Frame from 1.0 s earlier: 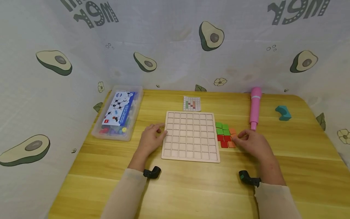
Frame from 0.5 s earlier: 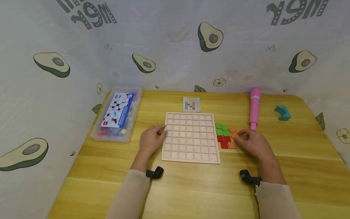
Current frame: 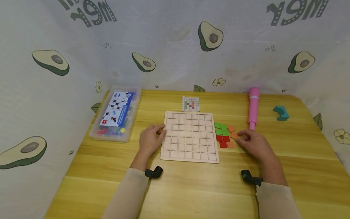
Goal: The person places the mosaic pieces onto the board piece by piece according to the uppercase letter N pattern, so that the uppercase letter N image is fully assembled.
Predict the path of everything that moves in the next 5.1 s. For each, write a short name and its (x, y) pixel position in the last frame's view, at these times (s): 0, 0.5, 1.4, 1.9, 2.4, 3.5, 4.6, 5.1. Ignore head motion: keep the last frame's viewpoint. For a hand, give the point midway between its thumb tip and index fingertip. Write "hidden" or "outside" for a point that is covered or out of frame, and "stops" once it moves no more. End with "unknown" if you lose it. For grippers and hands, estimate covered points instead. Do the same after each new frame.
orange square tile: (234, 135) (235, 134) (209, 128) (199, 128) (196, 128) stops
right hand: (244, 138) (244, 135) (219, 129) (209, 129) (205, 128) (205, 128) (215, 124) (232, 127)

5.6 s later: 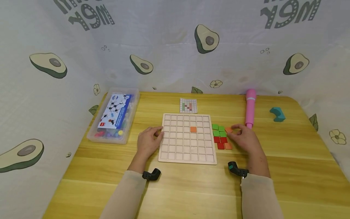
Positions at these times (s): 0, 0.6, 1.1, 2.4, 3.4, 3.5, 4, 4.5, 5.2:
orange square tile: (229, 130) (229, 130) (229, 130) (211, 128) (198, 136) (197, 136) (195, 135) stops
right hand: (237, 131) (238, 131) (239, 131) (220, 129) (206, 136) stops

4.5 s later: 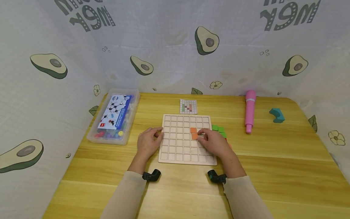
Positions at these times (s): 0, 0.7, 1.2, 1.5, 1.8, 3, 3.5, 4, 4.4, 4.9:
orange square tile: (230, 146) (230, 146) (230, 146) (230, 146) (227, 147) (228, 147) (228, 147) (222, 141) (214, 140) (203, 142)
right hand: (204, 138) (204, 137) (222, 136) (232, 141) (235, 144) (236, 148) (236, 148) (232, 143) (223, 143) (212, 145)

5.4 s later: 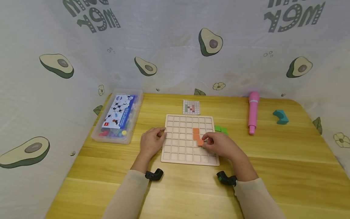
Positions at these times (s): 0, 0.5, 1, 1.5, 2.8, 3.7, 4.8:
right hand: (209, 144) (208, 145) (207, 145) (207, 146) (233, 148) (232, 151) (230, 150)

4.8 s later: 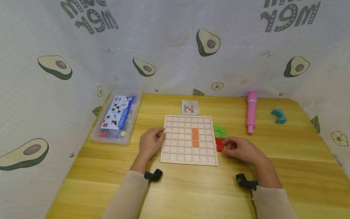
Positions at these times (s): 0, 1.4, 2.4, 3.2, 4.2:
red square tile: (220, 147) (197, 151) stops
right hand: (229, 149) (207, 153) (208, 151) (233, 143) (234, 146)

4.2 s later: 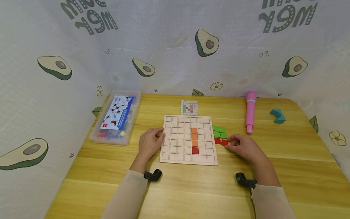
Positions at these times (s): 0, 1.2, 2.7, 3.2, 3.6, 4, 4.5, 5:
red square tile: (224, 142) (212, 142) (189, 142) stops
right hand: (233, 145) (221, 145) (197, 145) (197, 144) (197, 145) (205, 140) (220, 140) (225, 142)

